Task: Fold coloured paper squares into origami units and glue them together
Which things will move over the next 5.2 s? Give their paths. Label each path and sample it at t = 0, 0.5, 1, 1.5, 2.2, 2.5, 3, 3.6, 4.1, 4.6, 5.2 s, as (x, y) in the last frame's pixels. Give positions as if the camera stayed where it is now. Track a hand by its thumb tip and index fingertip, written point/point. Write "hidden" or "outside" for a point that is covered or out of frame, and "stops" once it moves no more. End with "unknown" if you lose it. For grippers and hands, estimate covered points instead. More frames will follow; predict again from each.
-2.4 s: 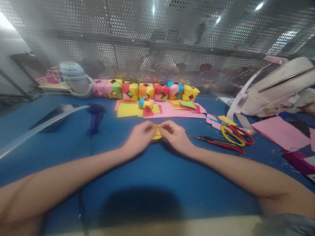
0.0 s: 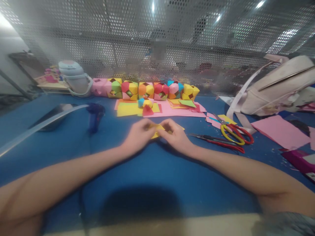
folded yellow origami unit: (157, 131) (156, 131) (156, 130) (157, 132) (158, 134) (158, 135) (157, 133) (156, 134) (156, 135) (152, 127) (138, 117)
left hand: (156, 128)/(155, 130) (156, 128)/(155, 129) (158, 128)/(159, 126) (160, 128)/(158, 132) (161, 130)/(162, 137) (160, 128)/(163, 131) (157, 126)/(160, 128) (156, 127)/(157, 129) (156, 127)/(157, 130) (154, 121)/(153, 123) (137, 114)/(137, 111)
right hand: (158, 130)/(160, 130) (158, 129)/(159, 131) (161, 128)/(158, 130) (159, 128)/(160, 131) (161, 127)/(161, 132) (159, 127)/(160, 130) (159, 127)/(159, 131) (157, 129)/(157, 133) (156, 129)/(159, 137) (168, 116)/(166, 122) (166, 133)/(167, 129)

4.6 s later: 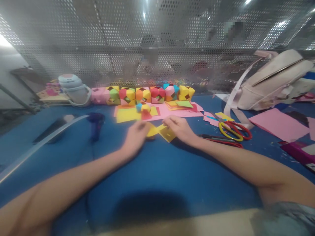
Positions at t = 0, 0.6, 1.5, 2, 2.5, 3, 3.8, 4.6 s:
folded yellow origami unit: (152, 131) (138, 122) (137, 126) stops
yellow paper square: (167, 132) (166, 132) (154, 141) (152, 141) (152, 143) (150, 142) (155, 141) (159, 136)
left hand: (152, 125)/(152, 127) (137, 119)/(136, 116) (153, 131)/(156, 123) (150, 128)/(153, 124) (146, 132)/(154, 130) (146, 128)/(152, 125) (150, 132)/(154, 134) (147, 131)/(151, 129)
right hand: (165, 119)/(164, 125) (166, 135)/(166, 131) (159, 134)/(154, 126) (163, 136)/(156, 130) (161, 137)/(155, 134) (157, 136)/(153, 127) (159, 132)/(156, 133) (164, 127)/(164, 129)

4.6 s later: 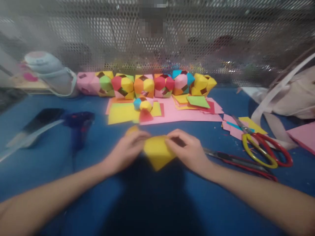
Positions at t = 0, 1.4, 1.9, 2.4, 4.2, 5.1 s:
yellow paper square: (158, 151) (156, 158) (156, 159) (157, 158) (160, 157) (164, 156)
left hand: (145, 141)/(150, 137) (144, 146)/(150, 146) (146, 144)/(150, 146) (146, 145)/(151, 146) (157, 186)/(159, 186) (166, 182)/(170, 164)

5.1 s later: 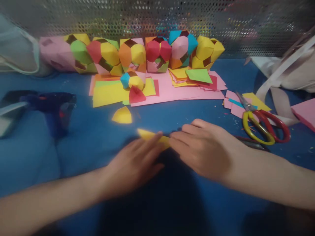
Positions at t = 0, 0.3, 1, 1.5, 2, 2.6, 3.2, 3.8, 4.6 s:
yellow paper square: (157, 140) (156, 143) (157, 145) (158, 137) (154, 140) (153, 141) (151, 140) (151, 141) (154, 143)
left hand: (160, 164)/(164, 147) (155, 154)/(150, 140) (146, 140)/(151, 138) (144, 132)/(145, 131) (140, 128)/(145, 129) (136, 128)/(142, 130) (136, 129)/(140, 132) (136, 128)/(140, 133) (149, 143)/(157, 140)
right hand: (178, 146)/(178, 148) (176, 149)/(178, 153) (165, 131)/(158, 129) (168, 130)/(160, 109) (167, 132)/(152, 127) (162, 135)/(154, 138) (158, 141)/(155, 142) (161, 142)/(161, 144) (160, 144)/(160, 146)

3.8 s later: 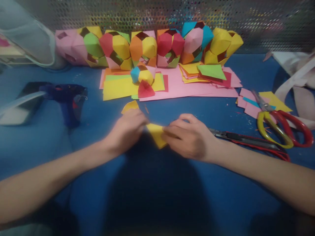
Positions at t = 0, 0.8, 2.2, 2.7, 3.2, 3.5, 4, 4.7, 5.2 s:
yellow paper square: (158, 135) (161, 138) (161, 135) (163, 132) (161, 132) (159, 133) (160, 132) (161, 119) (168, 114)
left hand: (143, 122)/(147, 127) (157, 137)/(164, 135) (151, 128)/(155, 128) (150, 123)/(154, 118) (151, 124)/(162, 118) (152, 127)/(164, 126) (150, 122)/(156, 115) (159, 120)/(162, 115) (164, 113)/(167, 101)
right hand: (168, 136)/(167, 139) (168, 139)/(167, 141) (173, 125)/(169, 125) (175, 126)/(166, 109) (168, 128)/(158, 115) (168, 131)/(154, 121) (169, 127)/(162, 117) (168, 121)/(167, 112) (177, 110)/(177, 100)

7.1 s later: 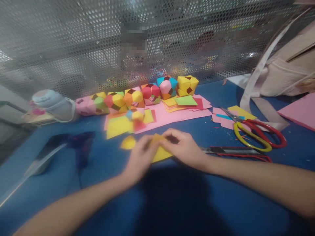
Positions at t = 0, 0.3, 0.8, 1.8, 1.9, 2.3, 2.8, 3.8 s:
left hand: (159, 142)/(159, 144) (157, 142)/(157, 143) (153, 143)/(153, 145) (157, 145)/(160, 149) (157, 146)/(160, 148) (155, 145)/(160, 147) (153, 150)/(161, 144) (151, 142)/(160, 141)
right hand: (161, 141)/(161, 142) (159, 142)/(159, 145) (161, 141)/(160, 143) (163, 146)/(159, 147) (164, 146)/(159, 148) (165, 146)/(158, 149) (164, 145)/(161, 144) (166, 143)/(156, 142)

